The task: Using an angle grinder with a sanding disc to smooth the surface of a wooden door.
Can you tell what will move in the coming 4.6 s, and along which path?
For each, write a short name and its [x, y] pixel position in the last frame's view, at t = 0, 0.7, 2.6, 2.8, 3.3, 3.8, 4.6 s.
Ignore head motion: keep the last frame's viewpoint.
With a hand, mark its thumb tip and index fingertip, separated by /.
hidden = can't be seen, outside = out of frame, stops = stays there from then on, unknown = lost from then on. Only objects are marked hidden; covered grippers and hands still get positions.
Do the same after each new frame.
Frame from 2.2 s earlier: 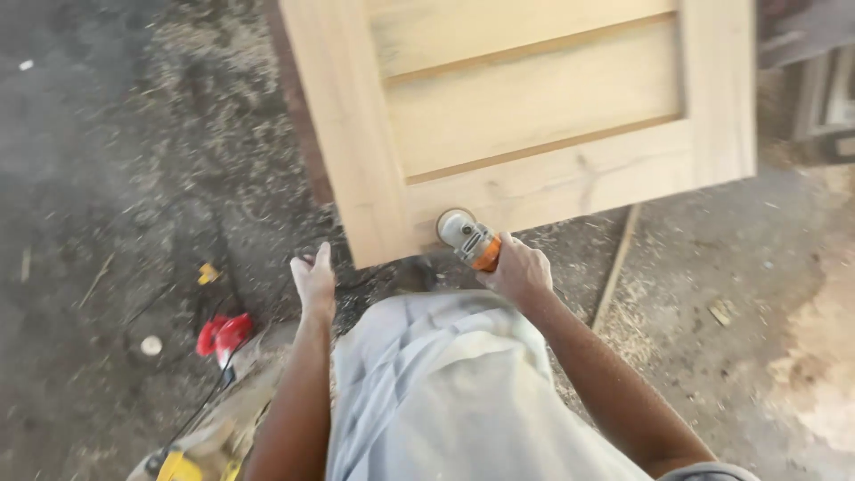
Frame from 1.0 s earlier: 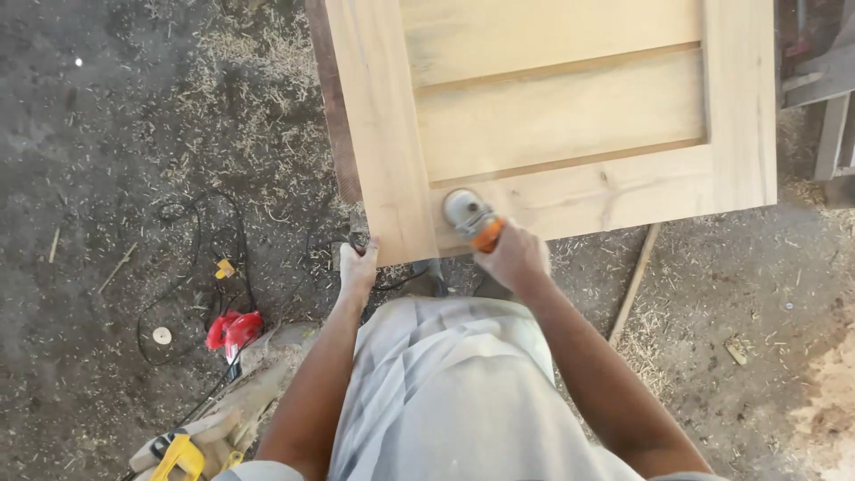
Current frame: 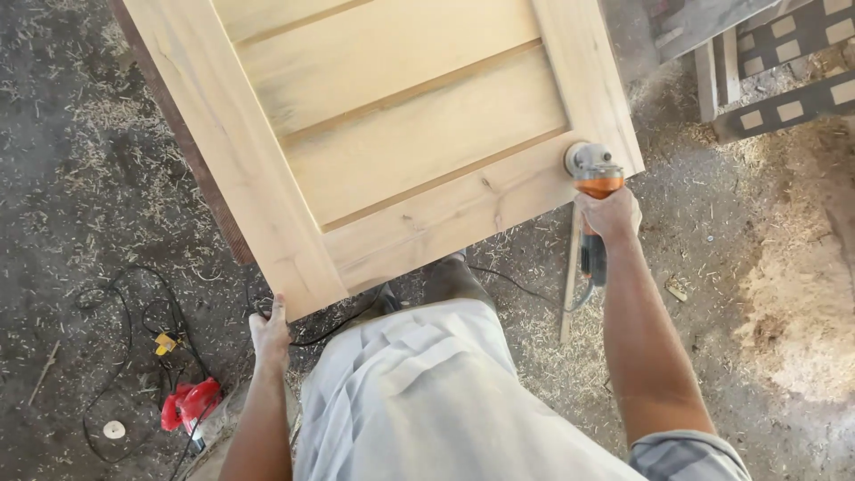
orange and grey angle grinder: [598, 182] [396, 283] [412, 178] [396, 147] outside outside outside
black power cord: [334, 330] [320, 333] outside outside outside outside outside
left hand: [279, 292]/[273, 313] [284, 291]/[280, 306] outside outside outside outside outside
right hand: [576, 201]/[597, 197] [405, 307]/[418, 280] [401, 197]/[404, 198] [388, 149]/[394, 148] outside outside outside

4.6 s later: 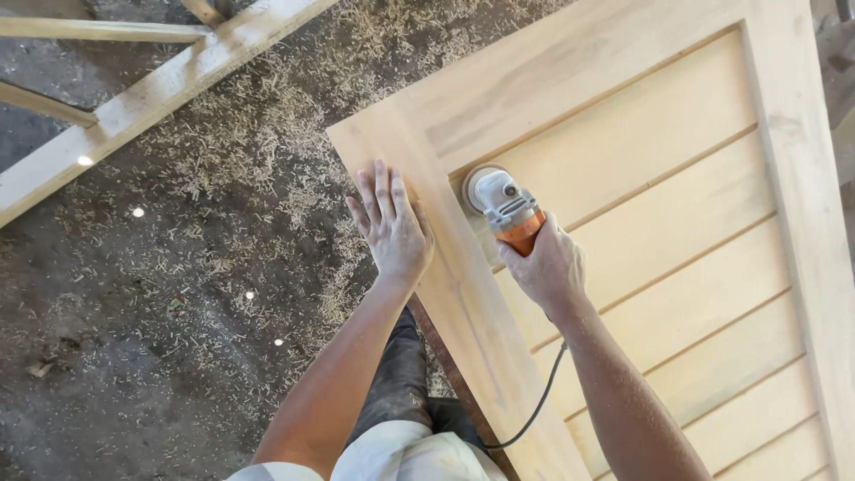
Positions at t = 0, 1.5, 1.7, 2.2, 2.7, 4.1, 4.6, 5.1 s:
orange and grey angle grinder: [517, 224] [521, 240] [528, 269] [562, 274] [639, 230] [746, 126] [543, 220] [657, 146]
black power cord: [533, 416] [535, 403] [542, 414] [549, 415] [590, 389] [632, 325] [593, 342] [627, 316]
left hand: [419, 203]/[391, 170] [417, 205]/[390, 170] [417, 204]/[390, 169] [415, 202]/[392, 168] [450, 171]/[413, 126] [442, 77]/[427, 60] [441, 81]/[424, 66] [441, 84]/[425, 68]
right hand: [503, 245]/[533, 227] [502, 257]/[535, 241] [515, 286]/[545, 266] [544, 292]/[575, 280] [615, 246]/[645, 234] [715, 139]/[733, 137] [548, 240]/[565, 212] [640, 170]/[664, 145]

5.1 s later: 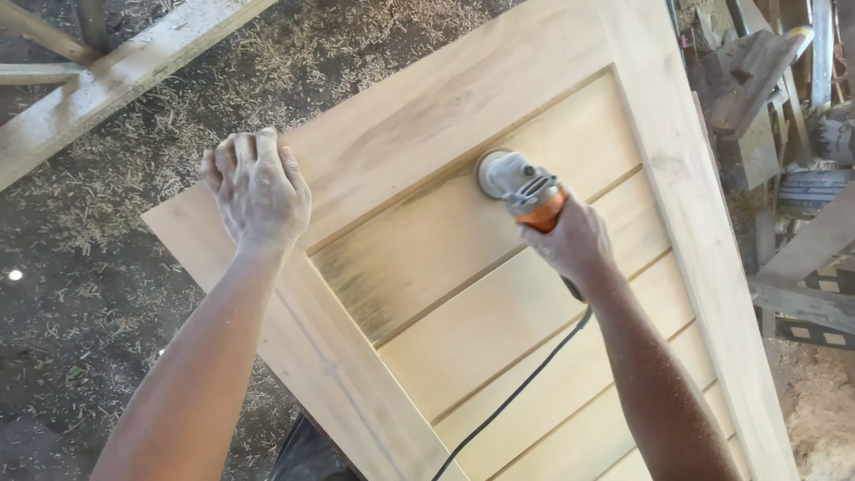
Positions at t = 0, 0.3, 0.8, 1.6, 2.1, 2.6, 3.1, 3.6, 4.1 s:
orange and grey angle grinder: [536, 202] [558, 180] [617, 141] [409, 279] [413, 291] [569, 282] [449, 375] [446, 374] [498, 416]
black power cord: [516, 391] [518, 379] [522, 374] [440, 454] [440, 462] [491, 473] outside outside outside
left hand: [287, 150]/[269, 132] [288, 149]/[271, 132] [290, 149]/[272, 133] [283, 151]/[267, 136] [279, 147]/[270, 140] [289, 147]/[273, 128] [295, 269]/[247, 236] [294, 261]/[249, 231] [290, 260]/[253, 236]
right hand: [521, 229]/[544, 199] [538, 205]/[565, 187] [590, 161]/[608, 152] [411, 302]/[436, 275] [412, 313]/[437, 286] [536, 297]/[565, 287] [439, 401]/[470, 376] [433, 400]/[464, 376] [481, 437]/[508, 410]

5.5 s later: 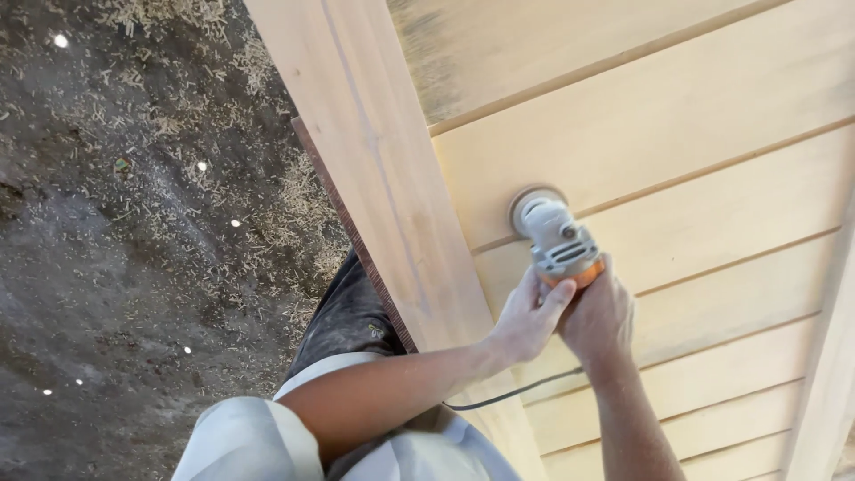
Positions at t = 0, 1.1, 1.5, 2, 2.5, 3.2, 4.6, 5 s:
orange and grey angle grinder: [568, 259] [854, 161] [683, 185] [838, 127] [787, 91] [610, 229] [532, 318] [545, 358]
black power cord: [513, 393] [661, 335] [640, 328] [672, 309] [629, 298] [542, 393] [510, 459] [524, 468]
left hand: [568, 284]/[560, 267] outside/[809, 185] [696, 209]/[687, 191] outside/[794, 156] [810, 101]/[755, 128] [605, 257]/[607, 251] [533, 335]/[543, 325] [547, 377]/[554, 358]
right hand: [539, 282]/[581, 267] [795, 179]/[825, 182] [665, 219]/[703, 199] [776, 148]/[812, 144] [733, 122]/[773, 110] [587, 259]/[620, 247] [521, 338]/[553, 329] [533, 372]/[564, 360]

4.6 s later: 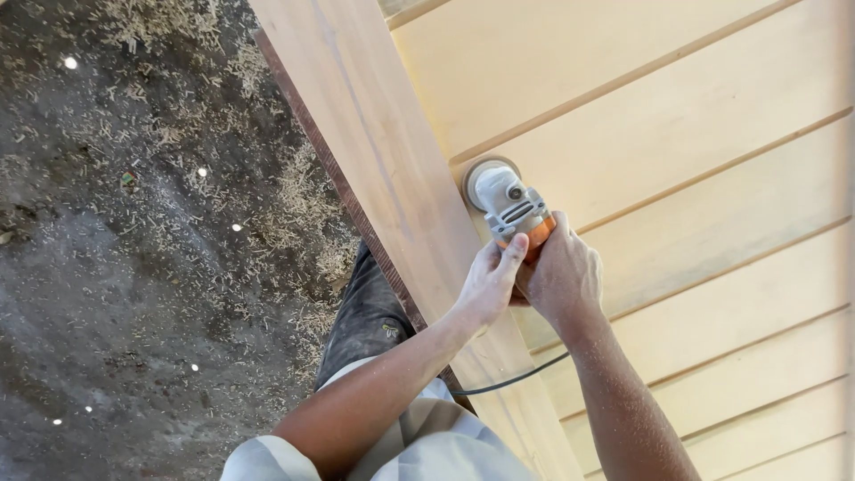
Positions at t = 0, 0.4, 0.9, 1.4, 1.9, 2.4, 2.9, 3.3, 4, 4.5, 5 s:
orange and grey angle grinder: [520, 224] [542, 277] [678, 215] [842, 140] [809, 98] [548, 213] [839, 89] [703, 193] [587, 312] [578, 320] [566, 328]
black power cord: [510, 381] [530, 397] [600, 364] [651, 331] [648, 315] [575, 355] [640, 308] [608, 352] [568, 453] stops
left hand: [520, 236]/[535, 240] [544, 291]/[553, 282] [693, 226]/[677, 237] outside/[807, 180] [840, 101]/[786, 150] [549, 233]/[554, 224] outside/[807, 148] [712, 206]/[688, 219] [588, 327]/[591, 322] [583, 334]/[589, 329] [573, 346]/[579, 335]
right hand: [510, 246]/[544, 235] [530, 292]/[563, 277] [654, 232]/[691, 221] [786, 165]/[815, 154] [756, 131]/[796, 112] [569, 236]/[593, 213] [770, 131]/[808, 120] [669, 216]/[692, 211] [574, 332]/[605, 317] [566, 339]/[598, 323] [565, 344]/[597, 328]

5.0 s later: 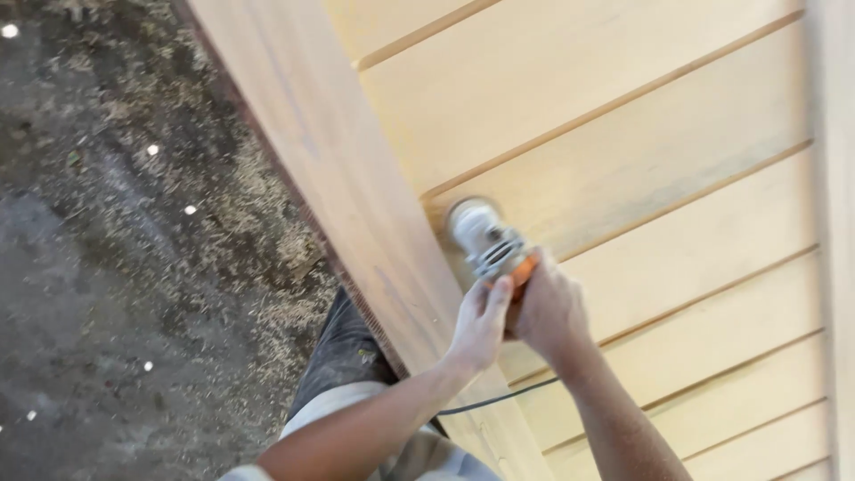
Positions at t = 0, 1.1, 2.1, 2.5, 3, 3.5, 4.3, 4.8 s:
orange and grey angle grinder: [502, 262] [713, 211] [680, 231] [817, 174] [814, 97] [573, 200] [527, 321] [508, 278]
black power cord: [502, 397] [578, 379] [603, 389] [641, 359] [645, 323] [544, 375] [514, 453] [498, 437]
left hand: [508, 280]/[520, 275] [737, 221]/[704, 249] [695, 244]/[685, 252] [851, 174]/[790, 209] [845, 97]/[779, 148] [573, 218]/[576, 231] [527, 343]/[538, 338] [509, 303]/[514, 300]
right hand: [499, 277]/[536, 260] [669, 241]/[705, 225] [662, 253]/[691, 238] [761, 191]/[790, 191] [757, 121]/[780, 122] [559, 225]/[592, 215] [517, 348]/[548, 326] [492, 301]/[528, 284]

